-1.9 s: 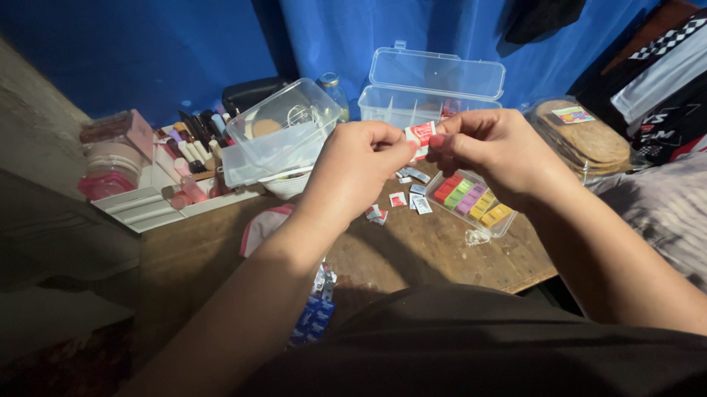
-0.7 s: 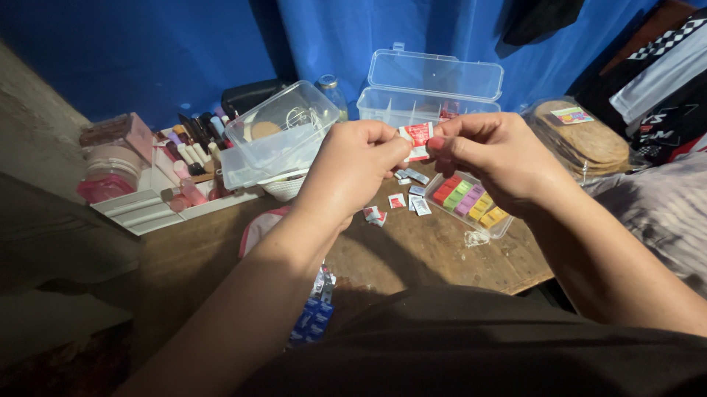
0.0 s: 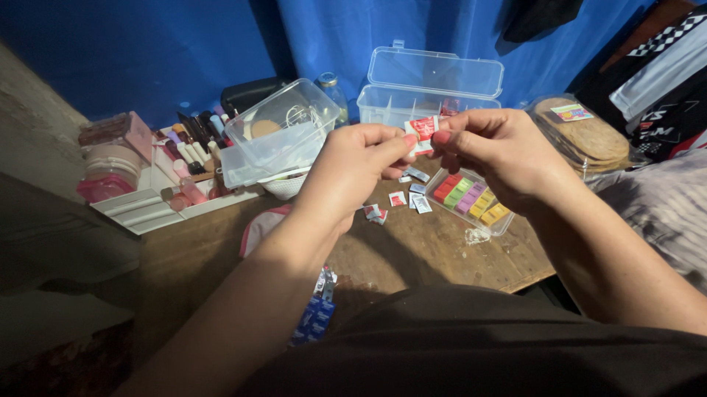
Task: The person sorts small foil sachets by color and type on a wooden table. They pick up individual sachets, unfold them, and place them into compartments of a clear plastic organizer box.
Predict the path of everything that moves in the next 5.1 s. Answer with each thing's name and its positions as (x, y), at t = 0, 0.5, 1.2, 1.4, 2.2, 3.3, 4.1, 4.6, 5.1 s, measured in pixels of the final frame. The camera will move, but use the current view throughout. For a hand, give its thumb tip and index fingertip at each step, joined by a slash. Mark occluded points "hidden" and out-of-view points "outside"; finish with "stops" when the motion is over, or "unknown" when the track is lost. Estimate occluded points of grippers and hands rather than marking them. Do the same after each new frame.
red and white foil sachet: (422, 135) (427, 143) (428, 141) (424, 128) (425, 129) (423, 130) (419, 140) (420, 144) (443, 156)
left hand: (411, 138)/(417, 150) (422, 157)/(435, 169) (423, 137)/(424, 141) (412, 128)/(417, 132) (416, 138)/(423, 144) (426, 145)/(427, 147) (416, 148)/(424, 162) (407, 157)/(426, 156) (387, 150)/(394, 137)
right hand: (449, 134)/(438, 139) (438, 129)/(423, 137) (445, 130)/(437, 134) (442, 147)/(432, 133) (451, 132)/(440, 114) (448, 132)/(434, 116) (443, 142)/(430, 131) (442, 138)/(428, 141) (450, 148)/(440, 156)

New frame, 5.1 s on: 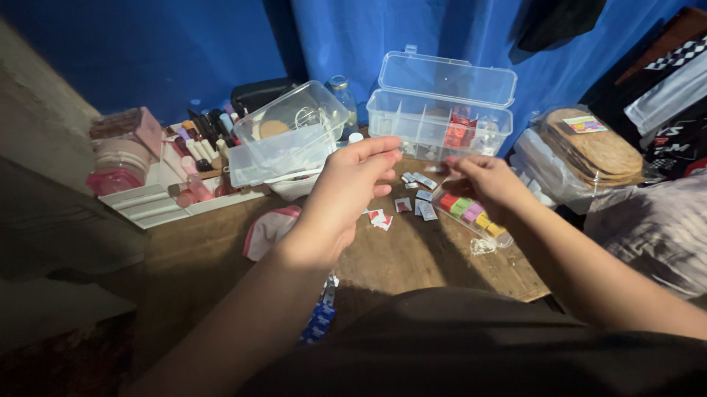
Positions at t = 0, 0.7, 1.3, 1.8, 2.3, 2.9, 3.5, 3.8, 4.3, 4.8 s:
red and white foil sachet: (403, 205) (403, 205) (396, 210) (404, 159) hidden hidden hidden hidden hidden hidden
left hand: (393, 157)/(400, 144) (385, 151)/(389, 157) (387, 147)/(395, 162) (387, 150)/(394, 154) (410, 154)/(420, 158) (426, 157)/(431, 166) (421, 153)/(425, 162) (421, 161)/(422, 169) (438, 165)/(441, 171) (421, 143)/(424, 154)
right hand: (454, 157)/(445, 164) (435, 131)/(431, 129) (400, 215)/(401, 208) (416, 160)/(414, 158) (451, 153)/(441, 144) (461, 149)/(450, 129) (454, 153)/(443, 136) (448, 157)/(435, 142) (460, 148)/(455, 140) (453, 153)/(447, 156)

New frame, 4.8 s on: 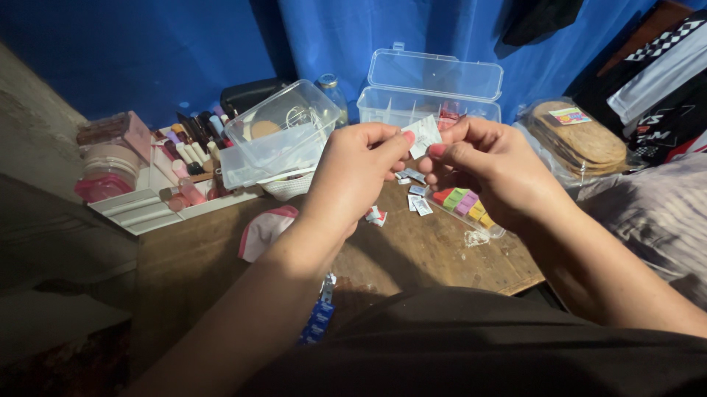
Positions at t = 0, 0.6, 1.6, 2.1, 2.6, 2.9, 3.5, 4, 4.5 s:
red and white foil sachet: (423, 136) (420, 138) (425, 143) (429, 142) (429, 141) (427, 142) (431, 151) (437, 104) (420, 125)
left hand: (411, 136)/(414, 147) (410, 130)/(413, 146) (415, 135)/(414, 148) (419, 133)/(421, 142) (421, 133)/(421, 138) (418, 133)/(418, 142) (401, 154)/(398, 145) (396, 150)/(395, 144) (391, 148)/(391, 146)
right hand: (443, 145)/(438, 148) (438, 153)/(435, 158) (446, 139)/(435, 141) (446, 136)/(432, 142) (446, 138)/(430, 142) (445, 136)/(429, 142) (445, 157)/(444, 152) (440, 107)/(437, 105) (384, 216)/(378, 203)

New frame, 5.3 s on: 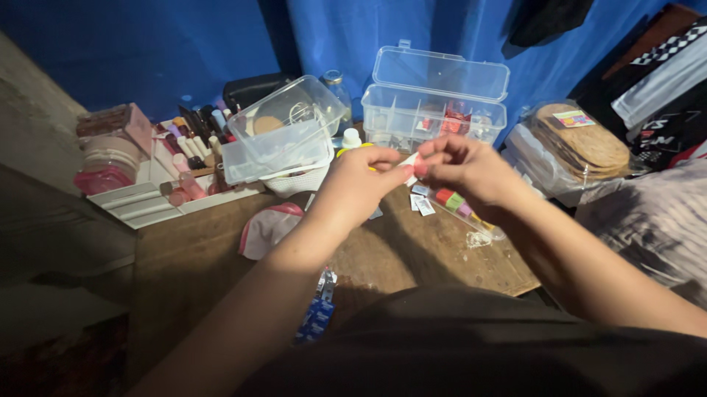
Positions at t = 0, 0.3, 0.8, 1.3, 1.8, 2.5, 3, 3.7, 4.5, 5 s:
red and white foil sachet: (413, 168) (423, 156) (427, 150) (428, 138) (417, 143) (421, 151) (424, 148) (423, 148) (428, 145) (430, 146)
left hand: (410, 170)/(401, 159) (421, 156)/(420, 162) (419, 153)/(418, 155) (401, 124)/(411, 153) (408, 146)/(409, 137) (414, 158)/(415, 167) (413, 160)/(414, 171) (410, 157)/(413, 168) (412, 147)/(419, 156) (413, 152)/(422, 160)
right hand: (427, 174)/(423, 158) (444, 159)/(438, 139) (447, 155)/(440, 146) (447, 144)/(438, 141) (441, 143)/(424, 135) (441, 147)/(427, 137) (438, 159)/(428, 129) (436, 159)/(425, 133) (443, 141)/(427, 124) (445, 138)/(433, 127)

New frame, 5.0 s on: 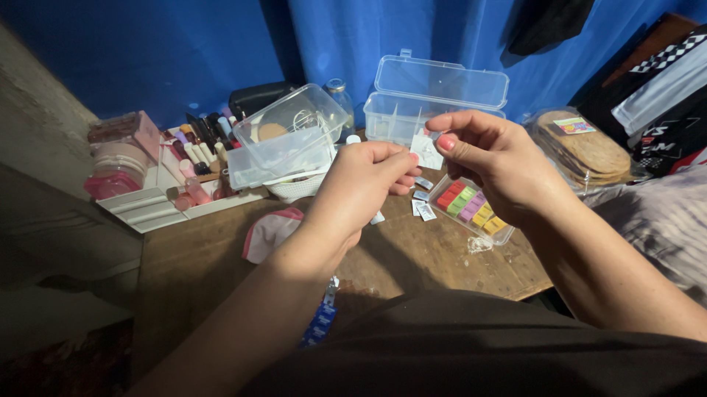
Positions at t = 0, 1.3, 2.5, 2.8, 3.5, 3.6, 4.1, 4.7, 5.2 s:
red and white foil sachet: (426, 150) (439, 106) (420, 133) stops
red and white foil sachet: (378, 217) (378, 217) (394, 231) (407, 203) (405, 168) (404, 170) (402, 166) (409, 160) (408, 155)
left hand: (413, 156)/(422, 164) (382, 157)/(385, 150) (373, 157)/(379, 154) (383, 166)/(388, 163) (412, 170)/(411, 174) (409, 171)/(408, 174) (400, 169)/(399, 176) (410, 168)/(413, 174) (409, 164)/(412, 170)
right hand: (445, 142)/(433, 131) (449, 107)/(448, 107) (403, 238)/(397, 226) (420, 197)/(417, 197) (433, 163)/(422, 154) (430, 164)/(419, 156) (423, 171)/(412, 155) (428, 166)/(415, 149) (431, 158)/(425, 164)

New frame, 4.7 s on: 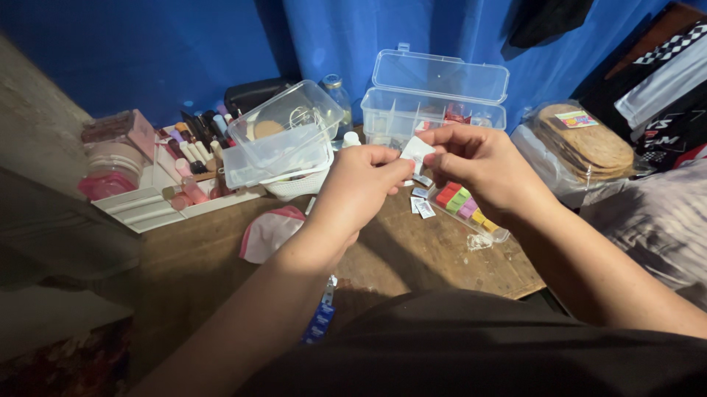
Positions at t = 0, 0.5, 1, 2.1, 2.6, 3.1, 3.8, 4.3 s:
red and white foil sachet: (416, 154) (417, 150) (421, 150) (441, 158) (439, 145) (426, 160) (416, 156) (433, 158)
left hand: (413, 164)/(415, 170) (412, 160)/(415, 166) (416, 162)/(416, 173) (427, 162)/(434, 178) (421, 160)/(430, 170) (419, 160)/(424, 163) (406, 154)/(414, 156) (390, 152)/(390, 141)
right hand: (431, 161)/(417, 145) (434, 153)/(428, 159) (433, 155)/(434, 169) (447, 158)/(422, 132) (448, 147)/(435, 139) (439, 156)/(434, 142) (437, 162)/(427, 141) (441, 159)/(445, 153)

